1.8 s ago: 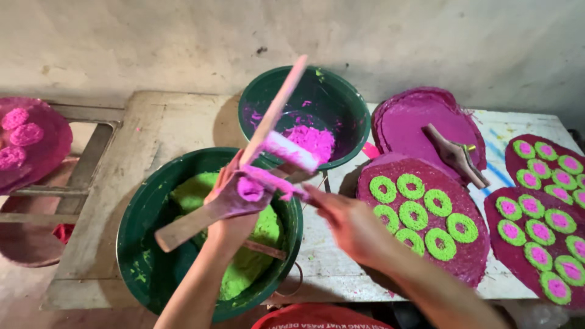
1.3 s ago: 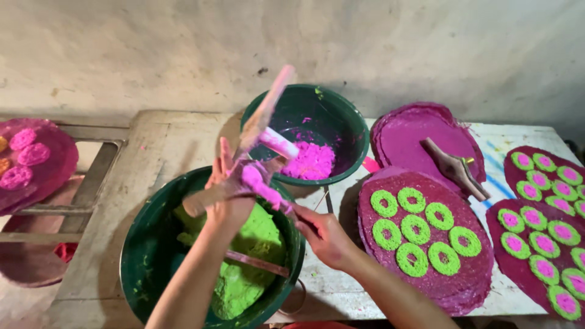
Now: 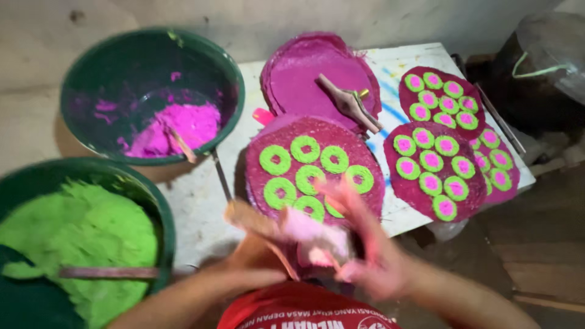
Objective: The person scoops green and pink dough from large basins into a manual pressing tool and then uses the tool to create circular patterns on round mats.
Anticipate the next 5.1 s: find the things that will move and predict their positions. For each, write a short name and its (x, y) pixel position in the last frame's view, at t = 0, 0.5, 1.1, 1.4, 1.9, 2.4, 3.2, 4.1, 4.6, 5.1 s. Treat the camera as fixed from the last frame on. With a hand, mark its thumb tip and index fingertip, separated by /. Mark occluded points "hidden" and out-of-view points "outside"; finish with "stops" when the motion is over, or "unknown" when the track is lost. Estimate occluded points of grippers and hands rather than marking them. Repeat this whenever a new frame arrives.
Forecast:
wooden press with pink dough: (309, 242) (362, 188) (338, 181) (337, 179) (310, 164) (302, 156) (299, 125) (337, 147) (376, 165) (384, 175)
left hand: (318, 272)/(323, 244) (290, 176)/(307, 136) (260, 163)/(274, 153) (258, 156)/(272, 150) (227, 138)/(242, 126) (219, 123)/(238, 118) (221, 96)/(237, 92) (270, 114)/(283, 114) (308, 127)/(320, 123) (324, 135)/(335, 136)
right hand: (344, 277)/(338, 187) (406, 187)/(384, 218) (371, 182)/(366, 206) (369, 180)/(372, 206) (347, 162)/(340, 182) (336, 161)/(334, 177) (326, 131)/(335, 155) (365, 152)/(375, 178) (409, 169)/(405, 200) (410, 184)/(417, 207)

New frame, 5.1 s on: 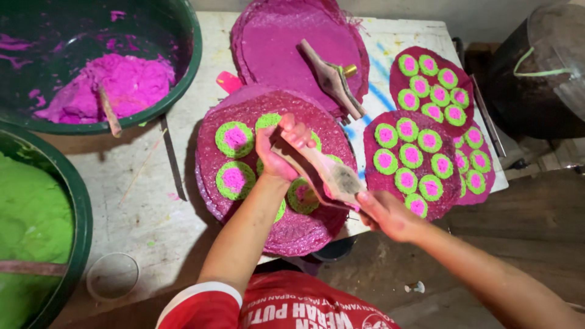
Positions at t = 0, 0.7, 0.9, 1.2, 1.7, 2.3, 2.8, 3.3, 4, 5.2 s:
wooden press with pink dough: (334, 181) (359, 153) (359, 154) (354, 144) (327, 127) (300, 106) (288, 103) (73, 223) (152, 217) (154, 207)
left hand: (271, 125)/(284, 129) (309, 93)/(318, 106) (311, 99)/(318, 111) (307, 81)/(317, 93) (274, 70)/(283, 81) (234, 45)/(244, 54) (226, 50)/(233, 60) (1, 159)/(33, 182) (170, 136)/(168, 161) (208, 153)/(203, 146)
right hand: (360, 194)/(364, 218) (384, 167)/(381, 187) (386, 164)/(386, 187) (381, 156)/(375, 180) (354, 136)/(354, 158) (333, 117)/(334, 141) (315, 108)/(317, 122) (351, 145)/(334, 135) (372, 182)/(367, 176) (348, 164)/(350, 160)

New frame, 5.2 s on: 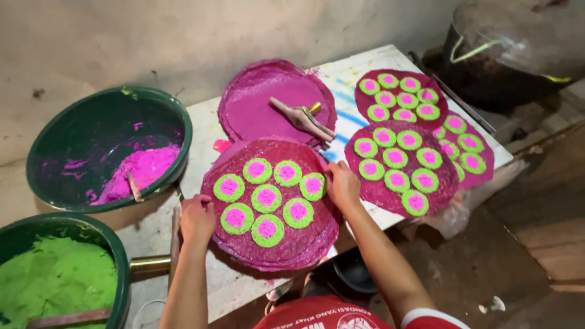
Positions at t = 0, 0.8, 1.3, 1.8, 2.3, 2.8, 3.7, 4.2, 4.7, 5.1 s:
wooden press with green dough: (303, 119) (303, 119) (303, 119) (303, 119) (303, 119) (303, 119) (302, 115) (275, 147) (321, 260) (320, 261)
round dark red mat: (270, 201) (280, 198) (277, 195) (360, 95) (376, 81) (367, 77) stops
left hand: (212, 202)/(207, 198) (217, 209)/(214, 202) (223, 201)/(214, 202) (314, 89)/(309, 83) (334, 68)/(329, 58) (221, 209)/(212, 201) (180, 304)/(167, 292) (248, 218)/(228, 197) (298, 276)/(304, 266) (311, 292)/(311, 286)
right hand: (328, 174)/(328, 170) (336, 162)/(340, 160) (335, 148)/(335, 149) (417, 47)/(419, 48) (414, 51)/(421, 38) (316, 165)/(308, 157) (307, 127)/(317, 115) (303, 156)/(298, 145) (351, 243)/(339, 223) (364, 233)/(365, 217)

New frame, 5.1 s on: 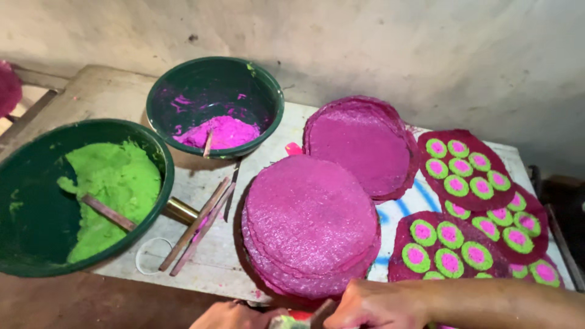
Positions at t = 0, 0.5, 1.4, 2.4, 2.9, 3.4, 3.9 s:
wooden press with green dough: (297, 320) (263, 261) outside outside outside outside outside
wooden spatula for green dough: (109, 213) (109, 213) (109, 213) (107, 205) outside (3, 129) (4, 158)
left hand: outside (239, 302)/(260, 293) outside (6, 204)/outside outside (35, 212)/(20, 183) (24, 208)/(23, 185)
right hand: outside/(364, 324) (323, 203)/(317, 202) (63, 167)/(32, 151) (132, 210)/(118, 209) outside outside/(25, 172) (11, 192)/(15, 186)

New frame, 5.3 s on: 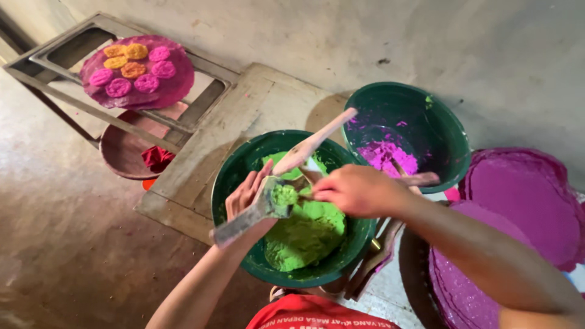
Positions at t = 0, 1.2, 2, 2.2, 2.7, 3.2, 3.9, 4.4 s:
wooden press with green dough: (282, 189) (274, 201) (256, 175) (237, 158) (394, 265) outside outside outside
wooden spatula for green dough: (370, 188) (348, 220) (301, 211) (301, 233) (302, 223) stops
thin white ring mold: hidden hidden hidden hidden hidden hidden (340, 284) (430, 320)
left hand: (275, 192)/(268, 165) (275, 212)/(271, 176) (264, 185)/(254, 171) (249, 173)/(238, 154) (365, 296)/(376, 261) outside (339, 319)/(339, 298) outside/(410, 316)
right hand: (322, 204)/(315, 199) (297, 226)/(295, 218) (304, 216)/(295, 195) (311, 245)/(299, 224) (496, 256)/(438, 188) outside outside/(548, 310) outside

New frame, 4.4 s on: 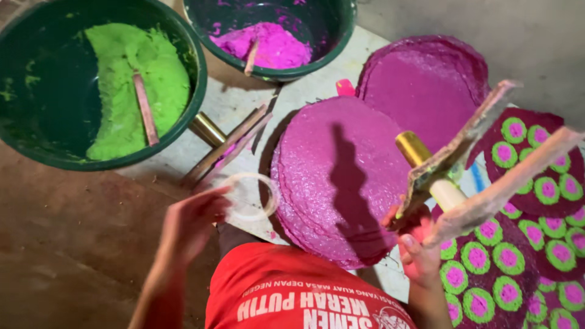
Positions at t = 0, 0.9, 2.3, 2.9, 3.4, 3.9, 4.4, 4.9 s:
wooden press with green dough: (443, 185) (349, 184) (330, 166) (435, 217) (435, 227) (421, 223) (343, 180) (319, 152)
thin white ring mold: (249, 196) (298, 165) (298, 165) (310, 177) (319, 144) (315, 160) (305, 166) (305, 166)
left hand: (220, 205)/(226, 192) (285, 123)/(309, 112) (273, 106)/(285, 111) (311, 201)/(313, 151) (313, 162)/(313, 114) (294, 176)/(305, 167) (299, 114)/(331, 114) (272, 86)/(284, 99)
right hand: (403, 240)/(406, 202) (388, 201)/(360, 222) (360, 178)/(356, 201) (458, 266)/(400, 240) (448, 278)/(398, 241) (430, 275)/(389, 237) (376, 215)/(347, 231) (344, 164)/(340, 200)

